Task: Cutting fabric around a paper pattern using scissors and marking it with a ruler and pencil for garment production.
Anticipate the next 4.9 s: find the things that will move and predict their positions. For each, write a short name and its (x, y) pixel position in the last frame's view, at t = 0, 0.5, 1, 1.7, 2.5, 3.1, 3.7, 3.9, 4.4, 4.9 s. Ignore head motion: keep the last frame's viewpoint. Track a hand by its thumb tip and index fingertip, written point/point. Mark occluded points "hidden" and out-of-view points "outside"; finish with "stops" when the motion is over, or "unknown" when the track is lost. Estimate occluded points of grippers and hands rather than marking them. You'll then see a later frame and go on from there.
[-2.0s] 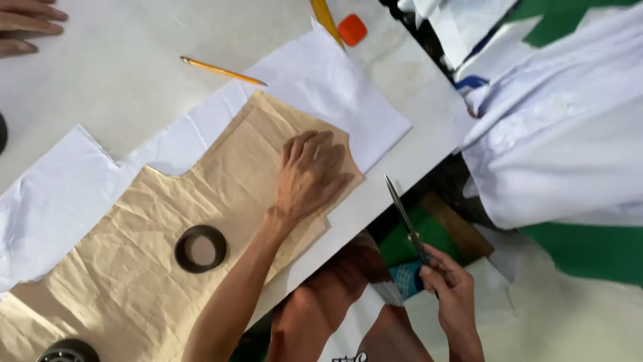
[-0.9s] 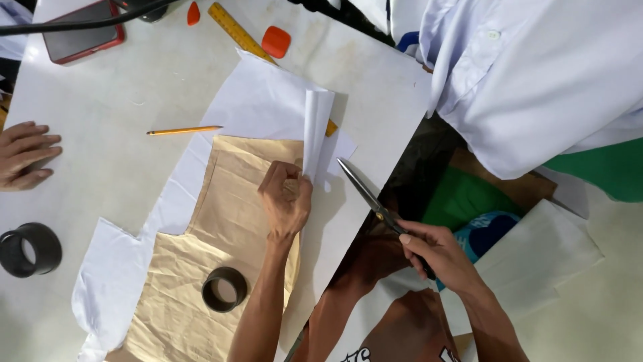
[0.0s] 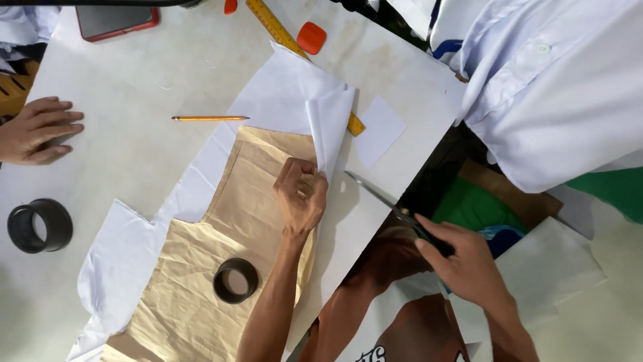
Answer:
black tailor's scissors: (402, 214) (424, 198) (416, 188) (481, 219) (403, 214) (415, 220) (432, 230) (450, 233) (466, 214) (446, 245)
small white rectangular scrap: (379, 132) (365, 129) (373, 134) (439, 143) hidden hidden hidden hidden hidden hidden
left hand: (318, 175)/(317, 178) (316, 176)/(316, 178) (320, 176)/(320, 177) (346, 183)/(347, 176) (350, 183)/(336, 158) stops
right hand: (420, 242)/(416, 215) (444, 228)/(439, 202) (437, 214)/(429, 193) (492, 259)/(498, 231) (426, 246)/(418, 219) (441, 249)/(432, 224) (475, 278)/(451, 242) (472, 285)/(474, 245) (487, 262)/(483, 222) (472, 294)/(464, 253)

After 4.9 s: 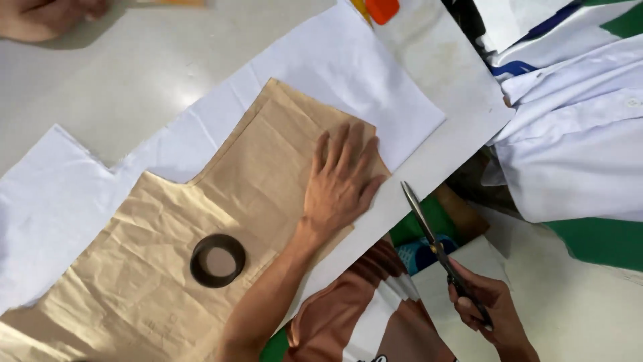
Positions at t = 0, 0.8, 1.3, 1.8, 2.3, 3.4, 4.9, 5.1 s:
black tailor's scissors: (438, 249) (419, 230) (421, 227) (423, 227) (417, 223) (401, 216) (376, 208) (375, 205)
left hand: (384, 175)/(375, 139) (381, 169)/(376, 137) (381, 169)/(377, 137) (381, 168)/(372, 135) (386, 172)/(374, 134) (370, 165)/(372, 135) (370, 164)/(376, 133) (368, 172)/(375, 134)
right hand: (458, 298)/(453, 259) (437, 279)/(435, 240) (438, 276)/(438, 234) (439, 279)/(438, 237) (431, 274)/(431, 232) (406, 272)/(412, 234) (367, 257)/(382, 221) (364, 253)/(380, 220)

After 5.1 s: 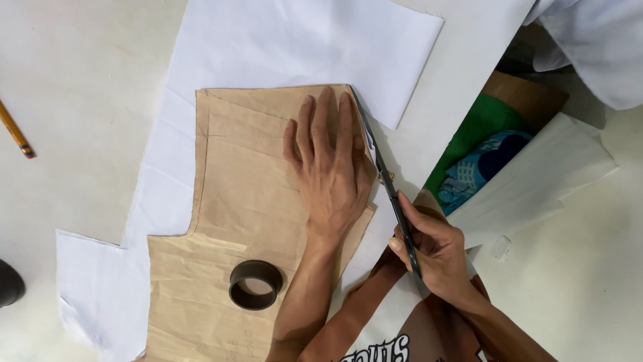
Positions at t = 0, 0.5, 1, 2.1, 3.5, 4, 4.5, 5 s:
black tailor's scissors: (386, 178) (380, 173) (375, 167) (368, 149) (455, 121) (457, 85) (455, 67) (446, 66)
left hand: (358, 147)/(347, 98) (350, 150)/(345, 98) (349, 160)/(345, 98) (350, 155)/(345, 97) (338, 150)/(336, 111) (323, 122)/(312, 113) (332, 103)/(258, 104) (328, 99)/(260, 101)
right hand: (389, 241)/(398, 192) (379, 236)/(390, 188) (371, 231)/(384, 185) (369, 214)/(378, 169) (509, 177)/(482, 123) (574, 77)/(491, 80) (543, 93)/(484, 57) (526, 92)/(475, 56)

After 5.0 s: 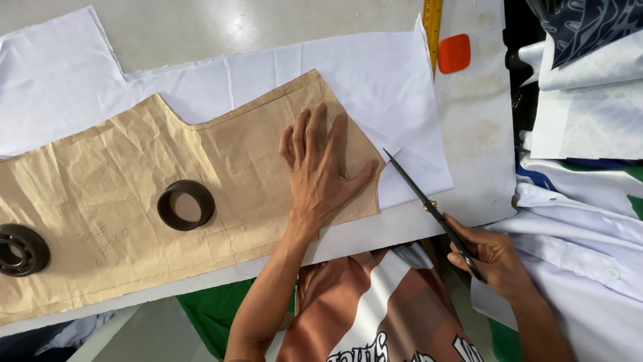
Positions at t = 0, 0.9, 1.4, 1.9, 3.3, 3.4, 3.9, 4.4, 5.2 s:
black tailor's scissors: (431, 207) (427, 204) (421, 196) (415, 188) (400, 167) (397, 164) (392, 155) (386, 147) (380, 138)
right hand: (450, 260)/(447, 218) (442, 256)/(442, 215) (438, 250)/(438, 209) (432, 241)/(429, 198) (415, 221)/(414, 178) (412, 217)/(410, 174) (406, 209)/(406, 166) (402, 200)/(400, 156) (395, 193)/(394, 149)

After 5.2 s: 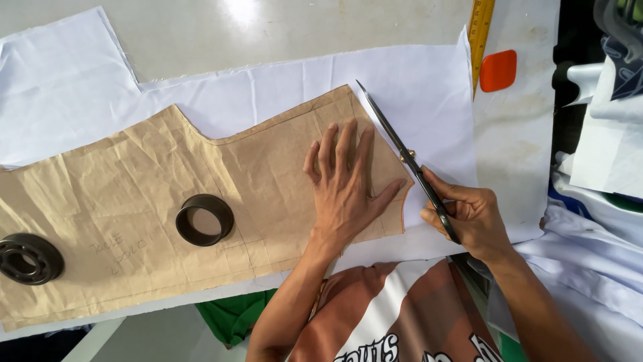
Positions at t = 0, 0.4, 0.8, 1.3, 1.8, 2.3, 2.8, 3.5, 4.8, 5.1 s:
black tailor's scissors: (408, 157) (405, 151) (403, 146) (403, 145) (402, 144) (399, 137) (399, 139) (449, 86) (469, 67) (464, 67)
white fabric offcut: hidden hidden hidden hidden hidden hidden hidden (468, 84) (461, 99) (461, 99)
left hand: (403, 177)/(371, 132) (368, 163)/(371, 132) (352, 142)/(354, 117) (352, 145)/(360, 116) (353, 145)/(361, 115) (352, 144)/(360, 114) (352, 145)/(361, 114) (341, 145)/(354, 116) (306, 151)/(263, 135) (306, 151)/(265, 134)
right hand: (423, 217)/(422, 169) (418, 210)/(418, 168) (419, 204)/(418, 164) (421, 203)/(419, 163) (418, 202)/(419, 160) (417, 196)/(417, 155) (414, 196)/(415, 157) (455, 149)/(468, 100) (530, 95)/(495, 63) (522, 94)/(490, 61)

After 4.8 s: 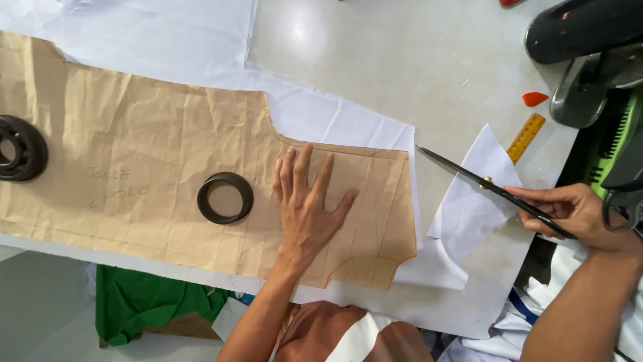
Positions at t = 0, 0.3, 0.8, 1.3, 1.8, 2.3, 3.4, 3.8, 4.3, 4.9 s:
black tailor's scissors: (487, 184) (485, 183) (515, 162) (501, 167) (483, 173) (506, 241) (461, 205) (459, 230) (488, 204) (514, 193)
right hand: (523, 225)/(507, 191) (520, 222)/(505, 188) (523, 207)/(514, 173) unknown

